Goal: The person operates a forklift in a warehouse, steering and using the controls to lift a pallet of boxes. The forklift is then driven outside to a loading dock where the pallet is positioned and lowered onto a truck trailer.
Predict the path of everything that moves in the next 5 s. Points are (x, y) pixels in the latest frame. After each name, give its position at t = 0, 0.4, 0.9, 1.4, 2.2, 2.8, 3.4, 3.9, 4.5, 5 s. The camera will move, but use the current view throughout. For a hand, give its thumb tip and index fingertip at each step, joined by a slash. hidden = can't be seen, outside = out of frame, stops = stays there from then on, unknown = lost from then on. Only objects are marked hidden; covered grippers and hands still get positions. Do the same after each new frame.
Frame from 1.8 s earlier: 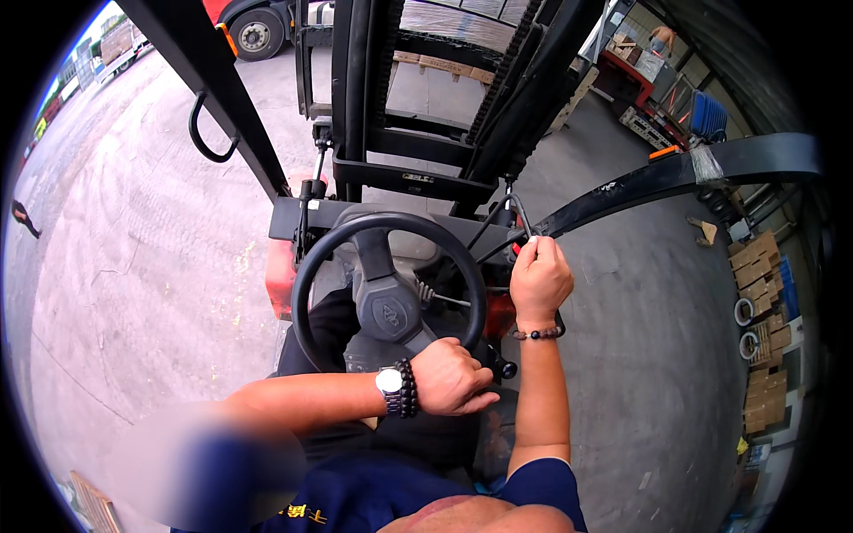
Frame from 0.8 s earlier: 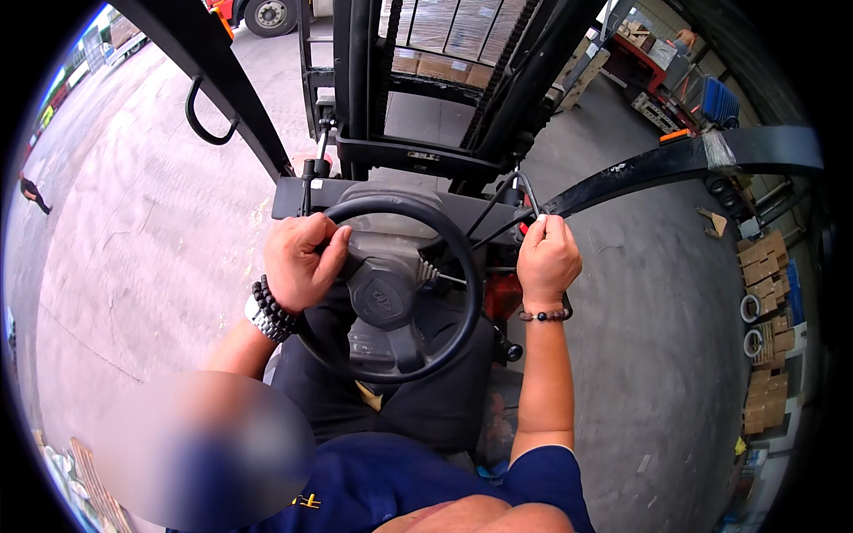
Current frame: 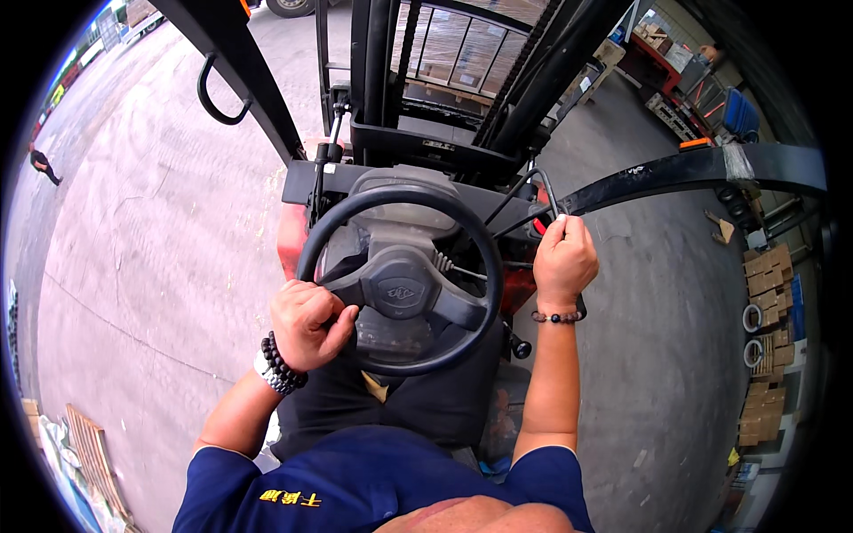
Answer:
black steering wheel: (400, 280) (403, 276) (396, 290) (332, 298) (390, 268) (391, 297) (384, 288) (281, 354) (265, 337) (280, 330)
black hydraulic lift lever: (553, 207) (554, 203) (556, 216) (547, 264) stops
gear lever with round black knob: (521, 349) (521, 349) (521, 349) (502, 348) (532, 258) (539, 255) (536, 250) hidden hidden hidden
left hand: (350, 307)/(331, 320) (360, 316)/(339, 327) (448, 416)/(423, 404) (406, 185)/(376, 198) (509, 351)/(489, 342) (346, 237)/(324, 254) (505, 380)/(484, 374) (390, 463)/(370, 451) (366, 445)/(347, 433) (379, 438)/(359, 427)
right hand: (561, 217)/(562, 226) (562, 213)/(563, 222) (561, 227)/(561, 240) (472, 374)/(482, 361) (525, 239)/(521, 249) (527, 250)/(543, 260) (520, 252)/(532, 259) (465, 294)/(477, 299) (444, 292)/(459, 298) (452, 286)/(466, 291)

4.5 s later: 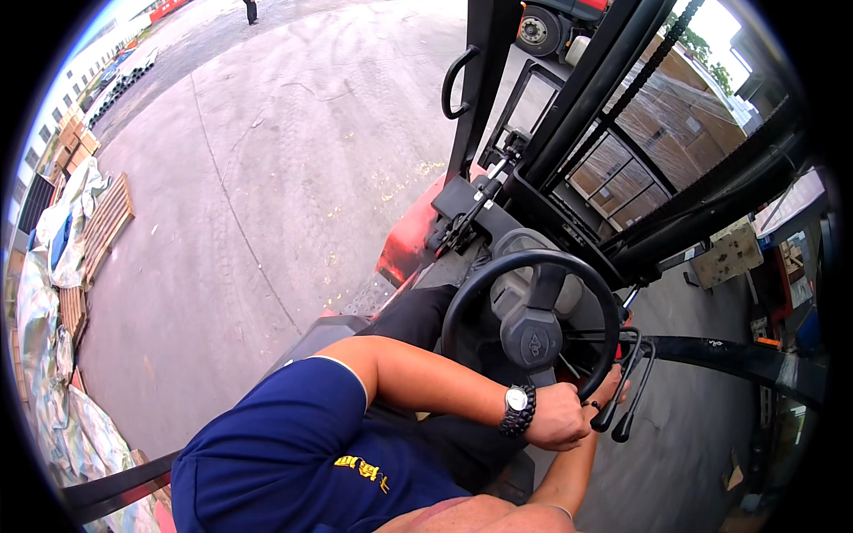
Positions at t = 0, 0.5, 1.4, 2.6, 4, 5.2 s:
black steering wheel: (532, 334) (542, 335) (612, 338) (667, 341) (658, 318) (650, 312)
left hand: (573, 441)/(565, 428) (579, 440)/(570, 427) (641, 422)/(634, 412) (684, 309)/(673, 307) (684, 290)/(673, 286) (649, 271)/(642, 272)
right hand: (603, 367)/(606, 376) (607, 365)/(611, 373) (645, 358)/(647, 365) (663, 355)/(663, 362) (657, 338)/(656, 344) (661, 337)/(661, 344)

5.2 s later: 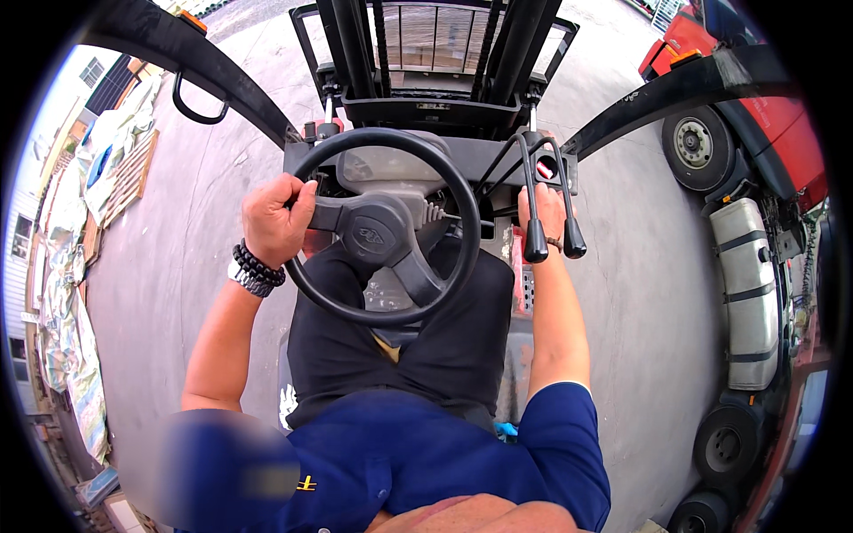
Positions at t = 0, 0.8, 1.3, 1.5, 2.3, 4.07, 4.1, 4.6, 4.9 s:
black steering wheel: (380, 228) (394, 224) (376, 216) (357, 207) (349, 190) (328, 166) (328, 167) (341, 164) (349, 167)
black hydraulic lift lever: (532, 203) (532, 203) (532, 203) (532, 203) (532, 203) (532, 203) (532, 203) (457, 124) (460, 141)
left hand: (311, 185)/(301, 200) (333, 189)/(323, 203) (308, 180)/(302, 194) (290, 174)/(286, 189) (291, 154)/(285, 170) (270, 138)/(266, 154) (270, 136)/(266, 152) (283, 141)/(277, 158) (290, 147)/(285, 163)
right hand: (529, 188)/(538, 195) (528, 185)/(538, 194) (510, 181)/(521, 190) (499, 175)/(510, 182) (485, 165)/(495, 171) (418, 195)/(427, 194) (410, 201)/(418, 202) (434, 157)/(445, 160) (441, 177)/(452, 183)

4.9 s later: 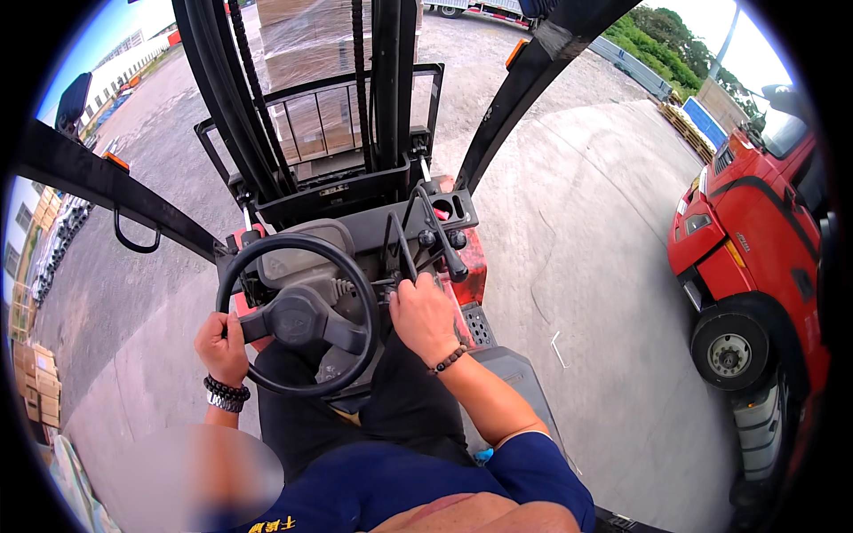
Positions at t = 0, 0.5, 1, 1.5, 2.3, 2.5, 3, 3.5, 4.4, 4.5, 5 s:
black steering wheel: (297, 316) (320, 322) (328, 321) (333, 324) (325, 316) (322, 313) (321, 302) (352, 302) (329, 297) (325, 295) (318, 296)
black hydraulic lift lever: (407, 260) (432, 263) (442, 258) (451, 250) (432, 239) (430, 238) (417, 234) (451, 227) (426, 225) (420, 225) (412, 226)
left hand: (230, 312)/(231, 330) (251, 324)/(253, 338) (263, 323)/(262, 336) (269, 327)/(269, 342) (264, 322)/(262, 334) (263, 298)/(260, 312) (281, 236)/(273, 251) (343, 221)/(330, 238) (339, 215)/(327, 226) (331, 215)/(319, 228) (323, 214)/(312, 228)
right hand: (394, 294)/(407, 297) (418, 296)/(433, 298) (429, 292)/(445, 294) (437, 282)/(455, 285) (425, 268)/(441, 273) (421, 270)/(437, 273) (406, 263)/(423, 266) (448, 253)/(460, 255) (419, 250)/(434, 253) (414, 252)/(427, 254) (403, 252)/(417, 255)

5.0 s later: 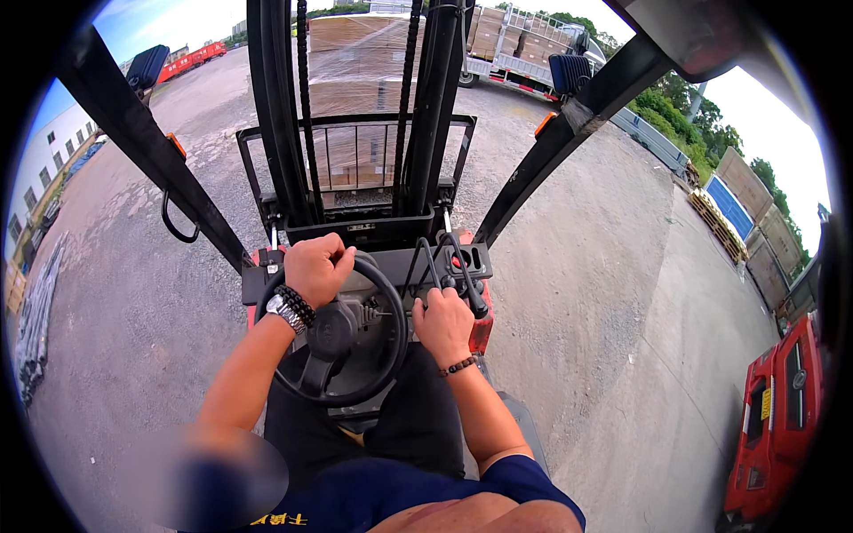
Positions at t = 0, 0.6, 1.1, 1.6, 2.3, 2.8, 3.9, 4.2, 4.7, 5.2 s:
black steering wheel: (332, 328) (354, 331) (351, 329) (356, 330) (365, 323) (367, 319) stops
black hydraulic lift lever: (435, 276) (461, 276) (462, 275) (465, 274) (469, 266) (475, 268) (482, 268) (486, 266) (474, 264) (473, 265)
left hand: (351, 249)/(337, 260) (430, 269)/(413, 274) (462, 311)/(442, 315) (469, 321)/(451, 322) (461, 276)/(444, 283) (467, 273)/(450, 279) (470, 274)/(456, 280) (472, 268)/(456, 274) (358, 237)/(346, 250) (430, 384)/(411, 390)
right hand: (418, 301)/(431, 305) (446, 303)/(460, 308) (448, 307)/(459, 309) (453, 307)/(463, 308) (455, 291)/(468, 298) (461, 290)/(473, 297) stops

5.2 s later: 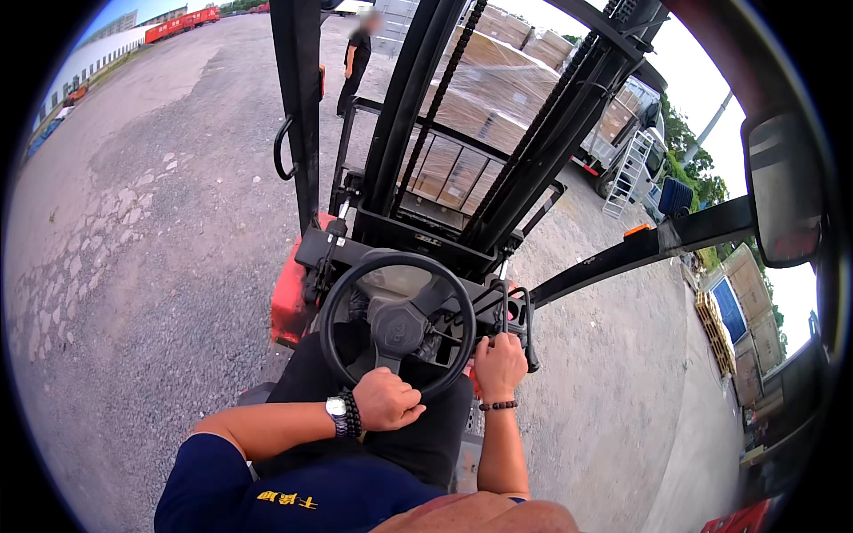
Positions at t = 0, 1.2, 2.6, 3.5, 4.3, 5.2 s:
black steering wheel: (397, 326) (418, 337) (463, 303) (410, 283) (438, 308) (390, 289)
black hydraulic lift lever: (504, 318) (517, 324) (526, 311) stops
left hand: (421, 409)/(402, 407) (497, 286)/(480, 288) (414, 304)/(421, 280) (407, 283)/(398, 255) (374, 301)/(374, 265) (369, 275)/(361, 280)
right hand: (486, 338)/(494, 347) (503, 344)/(509, 354) (539, 415)/(559, 402) (539, 472)/(556, 465) (517, 481)/(538, 476) (481, 355)/(495, 342)

